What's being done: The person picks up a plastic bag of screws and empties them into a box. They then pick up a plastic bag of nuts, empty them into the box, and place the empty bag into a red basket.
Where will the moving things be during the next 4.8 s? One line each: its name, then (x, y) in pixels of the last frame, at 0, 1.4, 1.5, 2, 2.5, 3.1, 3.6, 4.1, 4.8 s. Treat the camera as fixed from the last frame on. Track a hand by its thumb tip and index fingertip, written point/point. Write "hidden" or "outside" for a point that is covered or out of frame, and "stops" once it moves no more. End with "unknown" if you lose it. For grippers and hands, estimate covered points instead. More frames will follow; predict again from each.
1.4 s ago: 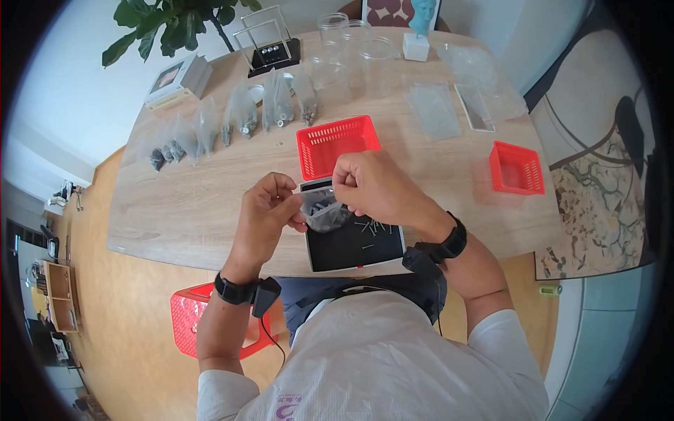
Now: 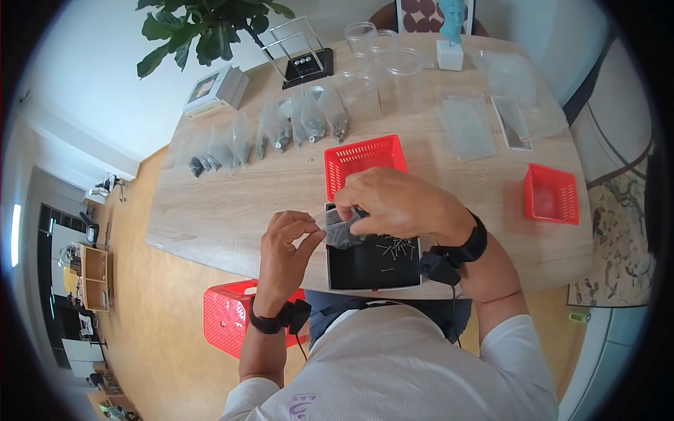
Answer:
left hand: (321, 234)/(316, 230) (320, 234)/(316, 225) (330, 235)/(326, 223) (327, 228)/(325, 225) (312, 236)/(310, 233) (336, 227)/(335, 219) (340, 222)/(338, 215) (324, 225)/(322, 221) (303, 232)/(301, 230)
right hand: (352, 225)/(356, 212) (353, 219)/(357, 210) (350, 218)/(354, 211) (351, 217)/(351, 208) (352, 210)/(357, 206) (351, 214)/(354, 208) (354, 217)/(354, 207) (349, 214)/(353, 208) (345, 212)/(354, 206)

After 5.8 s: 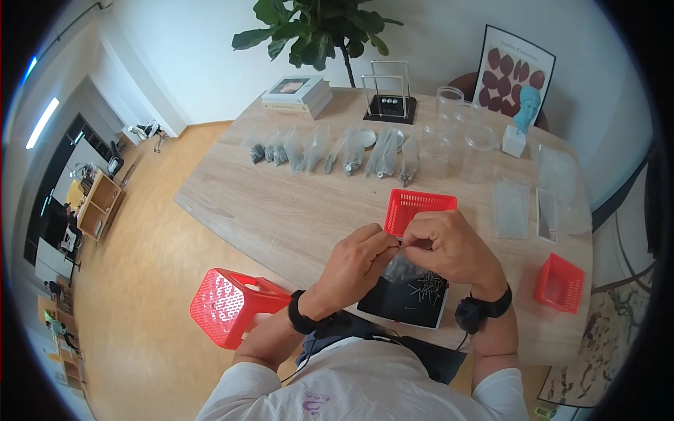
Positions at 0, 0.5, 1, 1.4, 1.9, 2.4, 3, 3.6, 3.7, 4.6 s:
clear zip bag of thick bolts: (401, 267) (406, 263) (389, 243) (345, 231) (336, 232) (343, 226) (361, 224) stops
left hand: (395, 250)/(395, 244) (382, 250)/(381, 245) (361, 233)/(360, 237) (330, 222)/(329, 223) (323, 225)/(315, 213) (319, 210)/(337, 209) (361, 227)/(365, 208) (355, 232)/(366, 219) (358, 233)/(365, 216) (360, 240)/(357, 212)
right hand: (410, 250)/(415, 248) (414, 246)/(421, 245) (413, 223)/(416, 224) (417, 213)/(420, 213) (414, 215)/(416, 215) (393, 220)/(400, 206) (374, 223)/(381, 222) (378, 221)/(379, 226) (376, 225)/(377, 227) (373, 233)/(378, 226)

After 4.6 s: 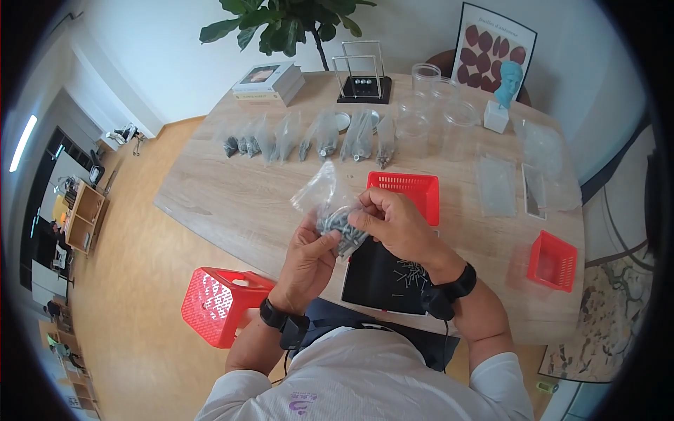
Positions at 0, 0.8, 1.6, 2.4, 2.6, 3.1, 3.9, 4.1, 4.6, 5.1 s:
clear zip bag of thick bolts: (334, 214) (331, 203) (332, 219) (351, 250) (341, 238) (325, 228) (291, 193) (290, 155) (314, 143) (299, 143)
left hand: (337, 230)/(332, 200) (332, 227)/(315, 190) (318, 231)/(318, 199) (354, 269)/(365, 241) (349, 258)/(357, 238) (335, 238)/(340, 222) (298, 193)/(297, 182) (301, 161)/(298, 153) (315, 156)/(309, 157) (298, 138)/(300, 139)
right hand: (350, 222)/(355, 213) (346, 216)/(340, 212) (368, 191)/(356, 197) (358, 208)/(357, 220) (358, 198)/(354, 207) (345, 242)/(352, 234) (367, 202)/(369, 196) (371, 201)/(371, 195) (379, 195)/(378, 186) (385, 189)/(382, 180)

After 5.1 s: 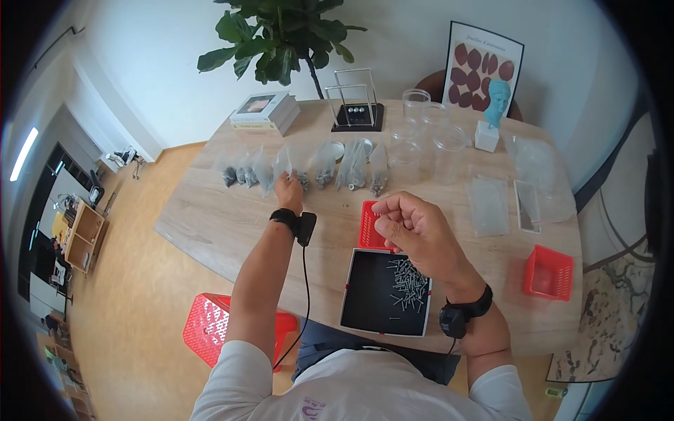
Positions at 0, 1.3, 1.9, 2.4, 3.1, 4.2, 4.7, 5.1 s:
empty clear zip bag: (489, 205) (489, 205) (489, 205) (489, 205) (489, 205) (479, 188) (393, 239) (395, 241)
left hand: (294, 169)/(297, 170) (297, 160)/(286, 163) (288, 149)/(283, 154) (289, 146)/(279, 158) (320, 201)/(323, 202) (323, 204)/(326, 204) (384, 215)/(389, 207) (369, 220)/(376, 225)
right hand: (376, 222)/(374, 212) (377, 229)/(377, 219) (374, 231)/(374, 220) (372, 232)/(371, 222) (441, 192)/(449, 185) (498, 216)/(490, 216) (436, 239)/(424, 245) (436, 239)/(425, 250)

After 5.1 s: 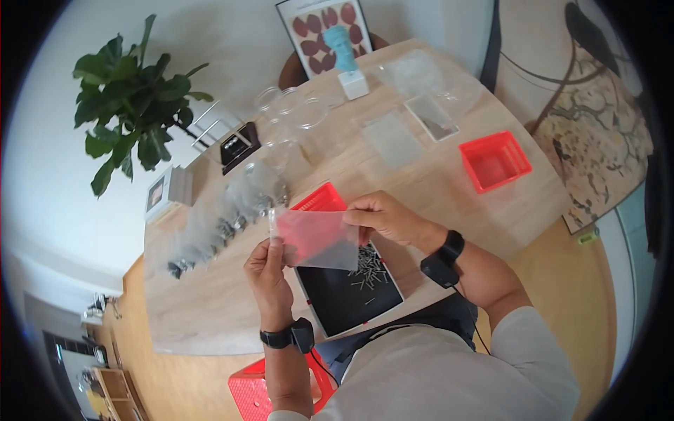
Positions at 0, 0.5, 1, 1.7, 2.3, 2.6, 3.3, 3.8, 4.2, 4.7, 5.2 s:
empty clear zip bag: (315, 239) (313, 257) (293, 287) (287, 235) (290, 239) (292, 257) (280, 248) (279, 250) (285, 238) (284, 236) (280, 242)
left hand: (275, 240)/(286, 239) (271, 253)/(276, 253) (264, 268)/(245, 251) (273, 257)/(275, 248) (282, 257)/(280, 245) (287, 259)/(274, 247) (282, 260)/(260, 239) (262, 263)/(260, 258) (272, 260)/(276, 247) (282, 251)/(278, 243) (269, 259)/(267, 245)
right hand: (345, 215)/(345, 229) (318, 235)/(318, 226) (276, 261)/(286, 257) (286, 260)/(290, 257) (286, 250)/(297, 248) (283, 252)/(292, 250) (277, 253)/(290, 256) (293, 239)/(296, 232) (291, 223)/(280, 212) (289, 225)/(293, 218) (285, 231)/(290, 226)

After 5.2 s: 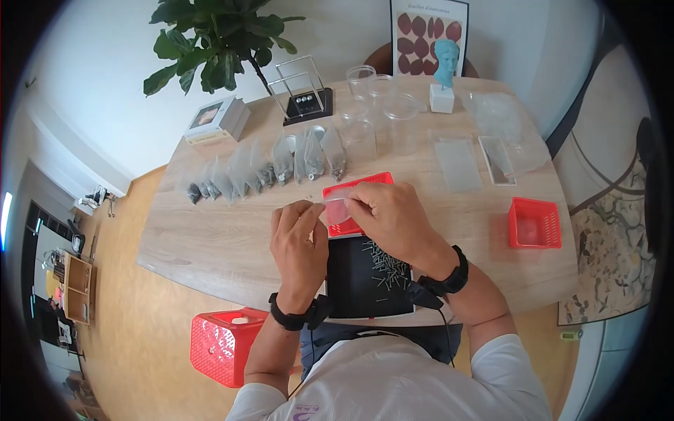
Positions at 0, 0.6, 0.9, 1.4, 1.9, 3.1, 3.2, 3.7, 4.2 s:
empty clear zip bag: (336, 209) (326, 200) (331, 205) (328, 195) (324, 203) (350, 210) (355, 210) (360, 216) (357, 218)
left hand: (316, 221)/(321, 207) (313, 216)/(313, 212) (315, 219)/(321, 212) (302, 217)/(307, 213) (295, 218)/(293, 206) (333, 219)/(341, 206) (339, 219)/(345, 206) (346, 222)/(352, 212) (344, 225)/(353, 212)
right hand: (349, 202)/(354, 199) (350, 205)/(354, 199) (343, 196)/(343, 202) (343, 193)/(340, 195) (342, 199)/(347, 207) (364, 199)/(372, 192) (368, 201)/(376, 194) (391, 197)/(395, 183) (371, 217)/(375, 219)

